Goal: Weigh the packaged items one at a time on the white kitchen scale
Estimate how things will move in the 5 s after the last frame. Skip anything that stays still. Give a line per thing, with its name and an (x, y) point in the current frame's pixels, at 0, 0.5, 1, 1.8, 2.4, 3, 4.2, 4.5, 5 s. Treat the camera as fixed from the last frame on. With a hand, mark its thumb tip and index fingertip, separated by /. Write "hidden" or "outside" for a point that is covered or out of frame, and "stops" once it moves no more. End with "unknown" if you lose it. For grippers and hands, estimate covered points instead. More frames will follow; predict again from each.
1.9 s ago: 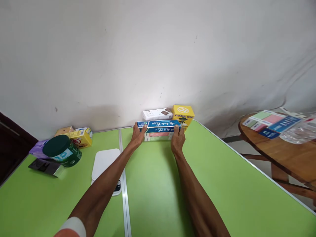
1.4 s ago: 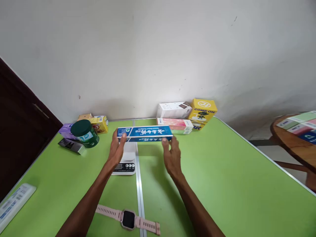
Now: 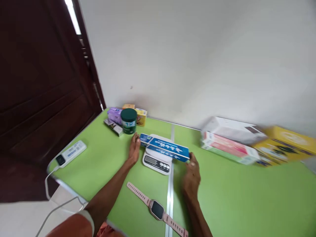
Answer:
blue toothpaste box: (164, 147) (160, 146) (111, 132) (113, 125) (107, 122) stops
pink toothpaste box: (230, 145) (230, 145) (230, 145) (230, 145) (230, 145) (234, 145) (161, 141) stops
left hand: (137, 139)/(136, 133) (137, 139)/(134, 132) (94, 123)/(93, 122) (98, 115)/(92, 116) (201, 133)/(188, 123) (223, 139)/(209, 134) unknown
right hand: (190, 161)/(188, 152) (177, 159)/(180, 148) unknown

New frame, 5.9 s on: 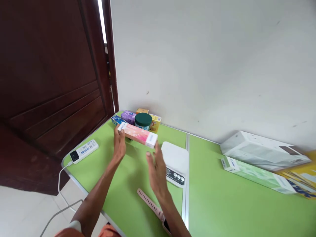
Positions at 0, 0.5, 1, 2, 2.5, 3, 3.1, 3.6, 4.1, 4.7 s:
pink toothpaste box: (138, 134) (126, 123) stops
light green toothpaste box: (257, 175) (257, 175) (257, 175) (263, 182) (183, 150) (175, 150) (175, 150) (175, 150) (176, 153) (154, 147)
left hand: (122, 129)/(120, 123) (118, 115)/(114, 113) (142, 136)/(132, 120) (260, 177)/(226, 154) (174, 147)/(163, 135) unknown
right hand: (148, 152)/(157, 140) (126, 133)/(134, 129) (223, 171)/(225, 165) (315, 214)/(297, 201) (212, 171)/(210, 161) (225, 174)/(219, 168) (225, 174)/(220, 169) (224, 175)/(217, 169) (203, 170)/(200, 162) (168, 164)/(174, 154)

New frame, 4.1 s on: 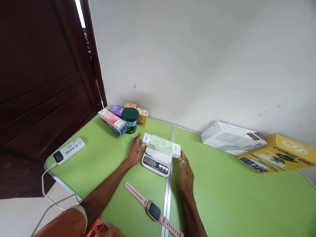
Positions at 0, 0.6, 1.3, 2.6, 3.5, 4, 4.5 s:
light green toothpaste box: (161, 145) (141, 141) (110, 135) stops
white carton with brown squares: (232, 138) (232, 138) (232, 138) (234, 134) (223, 159) (166, 141) (165, 142)
left hand: (144, 144)/(140, 133) (124, 140)/(121, 133) (104, 133)/(95, 128) (237, 138)/(223, 121) (207, 162)/(203, 139) (158, 144)/(156, 126) (137, 140)/(141, 136)
right hand: (183, 159)/(181, 151) (151, 157)/(158, 147) (108, 150)/(120, 139) (249, 153)/(250, 148) (238, 180)/(228, 179) (179, 156)/(180, 148) (200, 162)/(190, 156)

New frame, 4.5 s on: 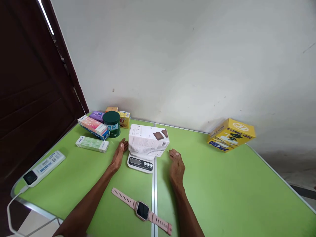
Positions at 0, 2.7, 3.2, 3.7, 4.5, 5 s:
yellow COME ON carton: (231, 135) (231, 135) (228, 135) (226, 134) (164, 137) (148, 136)
left hand: (120, 143)/(125, 138) (166, 159)/(151, 140) (228, 150)/(206, 132) (229, 151)/(210, 133) (158, 160)/(150, 140) (143, 153)/(138, 136)
right hand: (178, 153)/(171, 150) (241, 161)/(248, 163) unknown

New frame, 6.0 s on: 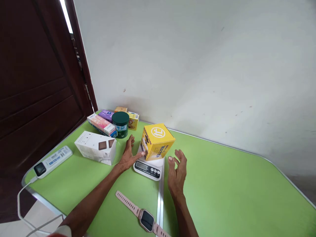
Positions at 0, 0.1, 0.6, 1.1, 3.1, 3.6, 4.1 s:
yellow COME ON carton: (157, 142) (159, 141) (164, 143) (90, 176) (88, 164) stops
white kitchen scale: (149, 166) (149, 166) (149, 166) (149, 166) (162, 162) (183, 170) (184, 175)
left hand: (144, 152)/(133, 134) (152, 154)/(137, 130) (162, 162)/(149, 138) (99, 192)/(84, 177) unknown
right hand: (171, 156)/(176, 149) (168, 151)/(173, 142) (172, 152)/(170, 152) (102, 188)/(106, 171) (183, 159)/(171, 156) unknown

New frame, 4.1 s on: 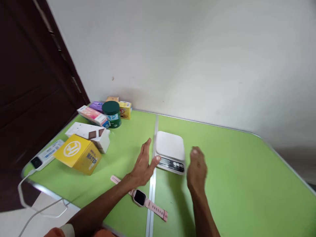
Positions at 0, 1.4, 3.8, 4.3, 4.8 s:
yellow COME ON carton: (79, 154) (122, 158) (183, 138) (183, 138) (192, 135)
left hand: (158, 156)/(149, 139) (118, 181)/(108, 157) (147, 145)/(145, 141) (164, 131)/(159, 120) (183, 133)/(180, 127)
right hand: (195, 148)/(192, 143) (127, 186)/(138, 145) unknown

